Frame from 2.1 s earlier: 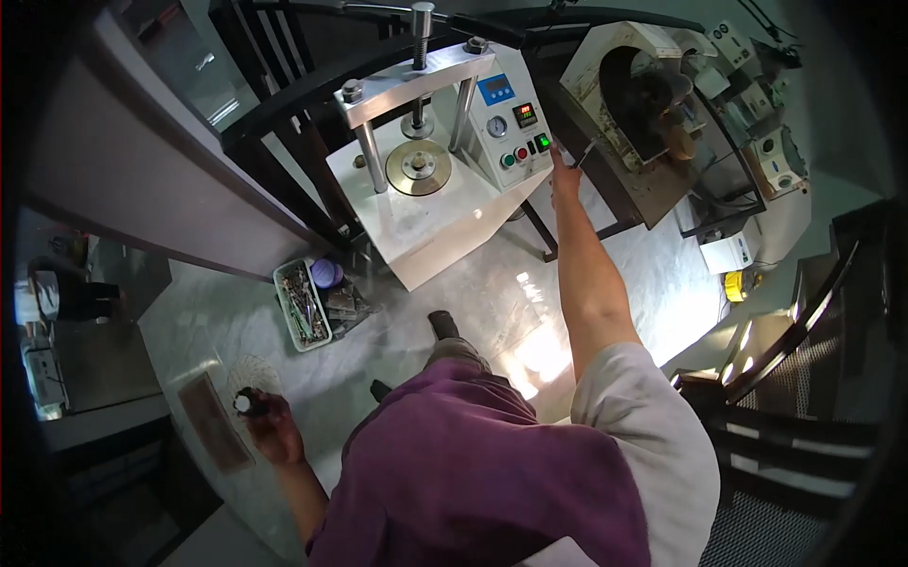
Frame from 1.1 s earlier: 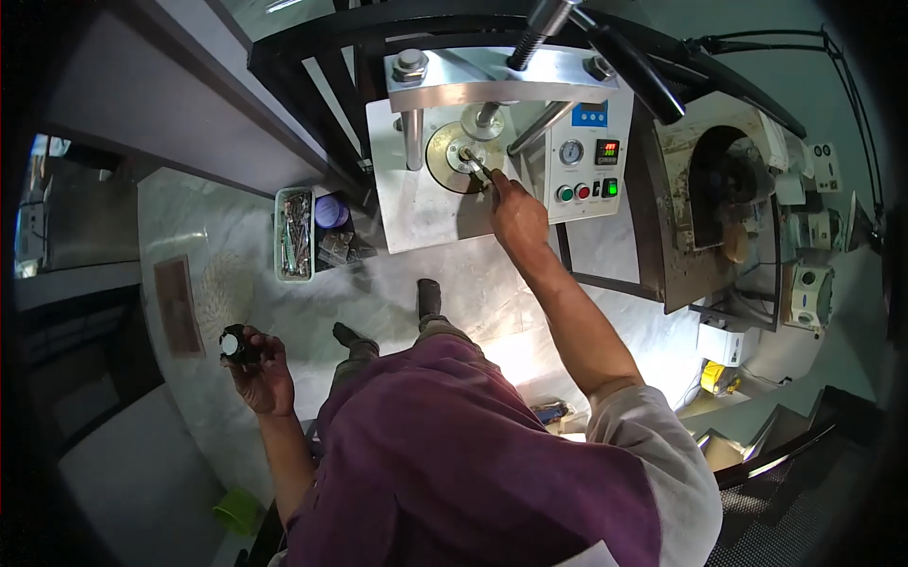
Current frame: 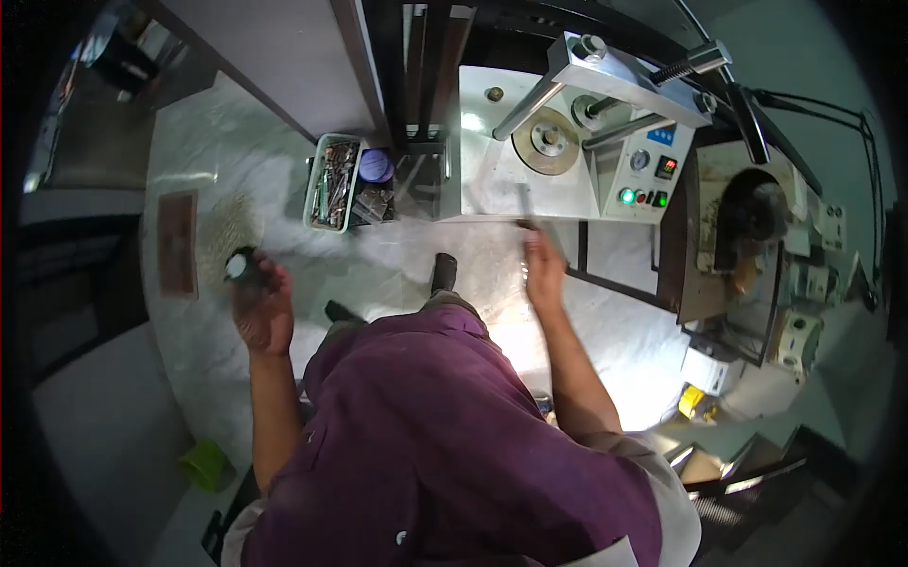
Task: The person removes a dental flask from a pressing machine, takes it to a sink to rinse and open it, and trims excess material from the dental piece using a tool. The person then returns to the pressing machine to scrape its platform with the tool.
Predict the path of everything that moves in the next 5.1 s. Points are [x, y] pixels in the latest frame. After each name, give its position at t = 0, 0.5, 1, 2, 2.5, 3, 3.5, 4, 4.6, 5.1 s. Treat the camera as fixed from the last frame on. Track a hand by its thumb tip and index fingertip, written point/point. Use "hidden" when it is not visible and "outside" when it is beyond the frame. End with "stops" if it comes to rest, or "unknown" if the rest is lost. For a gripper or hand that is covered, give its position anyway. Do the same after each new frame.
small knife with dark handle: [528, 215] [300, 191] [211, 98] outside hidden hidden hidden hidden hidden hidden
black molded piece with white plaster: [245, 268] [132, 304] [91, 139] hidden hidden hidden hidden hidden hidden hidden
left hand: [225, 285]/[243, 252] [125, 314]/[130, 292] [86, 149]/[93, 138] unknown
right hand: [536, 234]/[530, 223] [299, 205]/[309, 202] [208, 102]/[216, 97] outside unknown

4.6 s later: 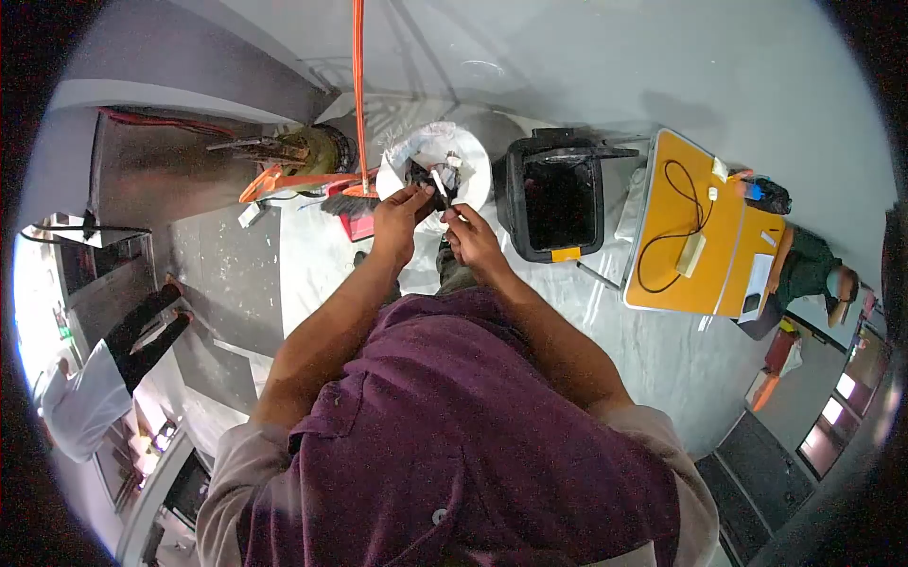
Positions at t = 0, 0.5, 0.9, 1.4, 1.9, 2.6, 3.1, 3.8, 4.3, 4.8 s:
small knife with dark handle: [444, 196] [447, 199] [445, 208] [465, 226] [497, 210] [481, 211] [458, 237] [472, 213] [288, 326] [226, 452]
black molded piece with white plaster: [420, 179] [426, 174] [434, 184] [400, 179] [427, 199] [437, 188] [421, 227] [501, 157] [443, 163] [443, 163]
left hand: [428, 186]/[429, 184] [417, 177]/[426, 176] [431, 181]/[432, 186] [404, 185]/[401, 185] [429, 188]/[432, 191] [435, 189]/[440, 193] [400, 237]/[407, 234] [326, 423]/[328, 421] [352, 427]/[356, 424] [228, 466]/[230, 453]
right hand: [449, 207]/[443, 217] [451, 199]/[445, 215] [445, 207]/[441, 226] [474, 235]/[473, 247] [506, 221]/[497, 239] [482, 224]/[483, 219] [442, 244]/[441, 241] [436, 232]/[452, 217] [289, 331]/[297, 331] [222, 451]/[226, 445]

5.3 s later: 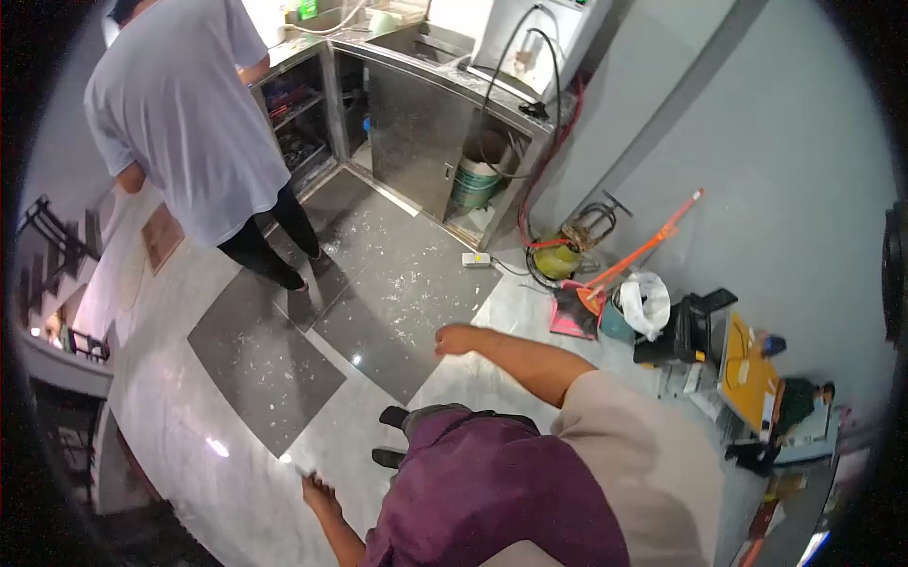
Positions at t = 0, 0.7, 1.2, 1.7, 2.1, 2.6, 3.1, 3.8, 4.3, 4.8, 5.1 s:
small knife with dark handle: [305, 478] [336, 465] [362, 326] [375, 286] [281, 443] [176, 430] [151, 437] [84, 351] [67, 339] [60, 317] [61, 323]
black crumpled scrap: [533, 109] [532, 109] [580, 239] [663, 279] hidden hidden hidden hidden hidden hidden hidden
left hand: [306, 471]/[318, 467] [360, 434]/[365, 437] [370, 331]/[369, 335] [380, 295]/[379, 300] [283, 445]/[292, 442] [179, 434]/[185, 429] [151, 436]/[153, 434] [83, 352]/[87, 353] [67, 339]/[68, 336] [60, 315]/[60, 312] [60, 321]/[60, 319]
right hand: [434, 353]/[439, 343] [541, 106]/[544, 104] [596, 229]/[594, 230] [623, 295]/[626, 295] [413, 325]/[412, 327] [346, 349]/[347, 353] [114, 287]/[119, 289] [113, 232]/[116, 232] [52, 293]/[54, 294] [56, 332]/[58, 332] [66, 342]/[67, 343]

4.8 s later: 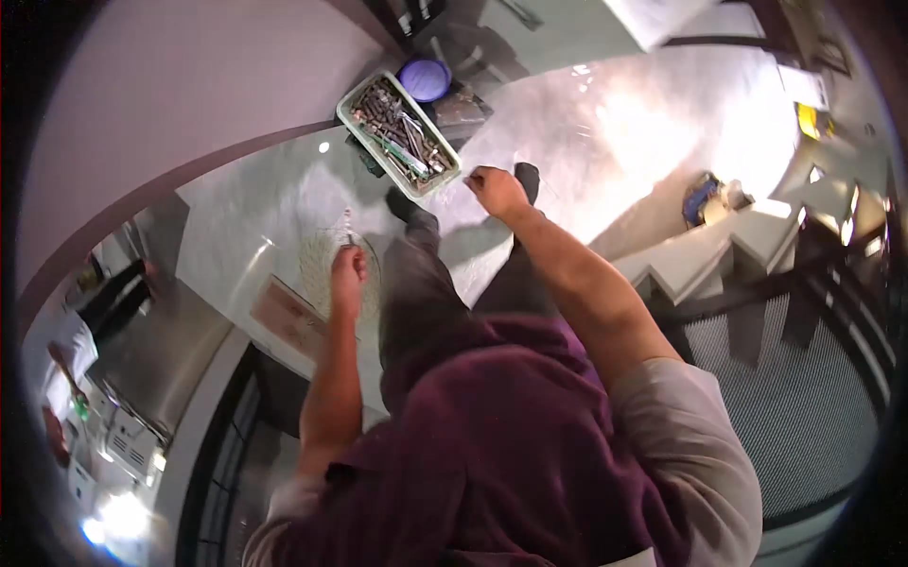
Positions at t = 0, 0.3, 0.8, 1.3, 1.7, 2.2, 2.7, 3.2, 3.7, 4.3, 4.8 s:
small knife with dark handle: [349, 235] [395, 213] [407, 183] [421, 184] [425, 187] [434, 199] [432, 195] [431, 195] [423, 194] [425, 198] [427, 203]
small thin metal tool: hidden hidden [426, 147] [424, 171] [429, 174] [464, 177] [496, 181] [433, 186] [425, 177] [427, 190] [429, 190]
left hand: [352, 243]/[358, 250] [398, 219]/[409, 224] [409, 191]/[420, 192] [422, 188]/[434, 199] [423, 191]/[435, 203] [430, 200]/[438, 217] [431, 200]/[443, 208] [429, 200]/[440, 214] [422, 198]/[434, 213] [423, 203]/[432, 223] [421, 204]/[432, 221]
right hand: [464, 178]/[471, 178] [399, 152]/[409, 149] [436, 154]/[437, 148] [437, 171]/[436, 164] [438, 173]/[441, 169] [447, 155]/[451, 157] [498, 187]/[492, 190] [435, 182]/[444, 194] [423, 173]/[430, 181] [428, 186]/[442, 197] [431, 184]/[448, 195]

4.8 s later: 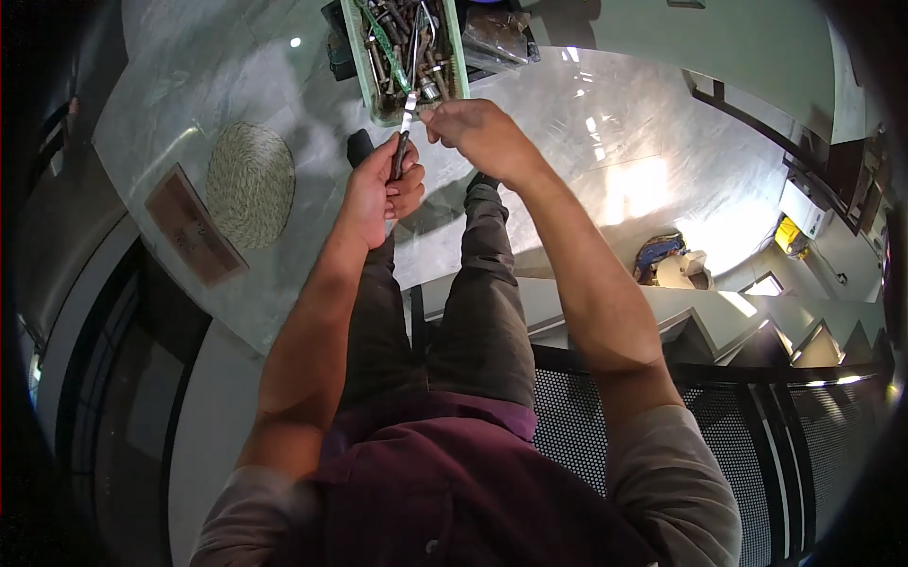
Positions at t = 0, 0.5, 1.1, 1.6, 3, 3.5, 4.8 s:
small knife with dark handle: [404, 133] [405, 131] [403, 128] [404, 131] [379, 135] [394, 129] [396, 131]
left hand: [395, 131]/[401, 165] [394, 130]/[391, 173] [390, 123]/[387, 166] [391, 128]/[389, 170] [372, 146]/[374, 156] [394, 140]/[391, 160] [398, 138]/[410, 145]
right hand: [427, 108]/[440, 135] [421, 108]/[426, 134] [426, 110]/[429, 128] [428, 105]/[430, 121] [460, 66]/[457, 75] [416, 112]/[427, 135] [415, 110]/[420, 132]

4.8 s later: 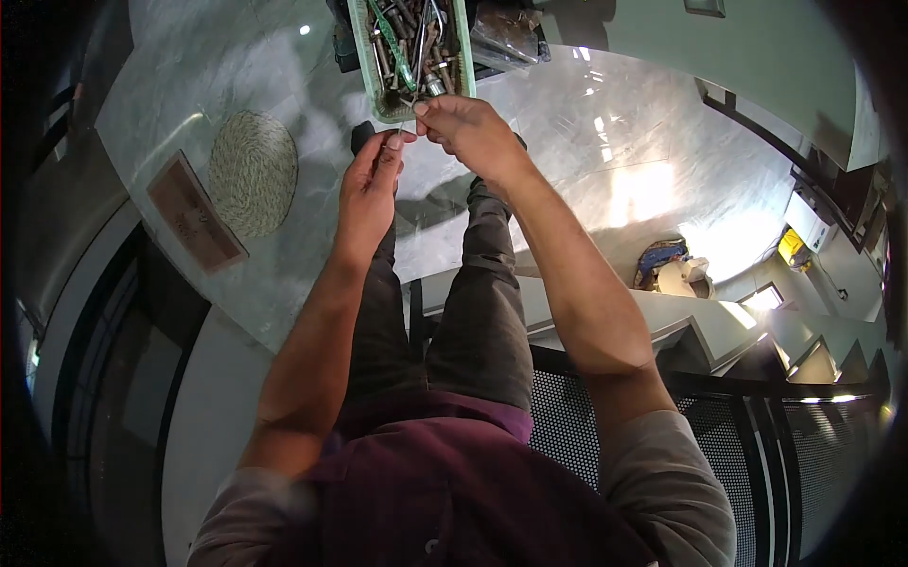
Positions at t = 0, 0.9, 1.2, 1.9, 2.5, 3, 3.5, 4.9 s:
small thin metal tool: [411, 109] [417, 103] [401, 101] [421, 112] [432, 84] [409, 111] [402, 100] [411, 122]
left hand: [400, 137]/[411, 144] [388, 135]/[395, 168] [373, 142]/[370, 173] [388, 142]/[389, 179] [375, 147]/[380, 165] [390, 147]/[386, 156] [389, 135]/[391, 153] [399, 149]/[405, 179]
right hand: [418, 109]/[422, 131] [425, 103]/[424, 122] [426, 109]/[428, 108] [428, 110]/[431, 137] [444, 85]/[445, 97] [414, 109]/[419, 133] [419, 103]/[427, 110] [418, 118]/[417, 143]

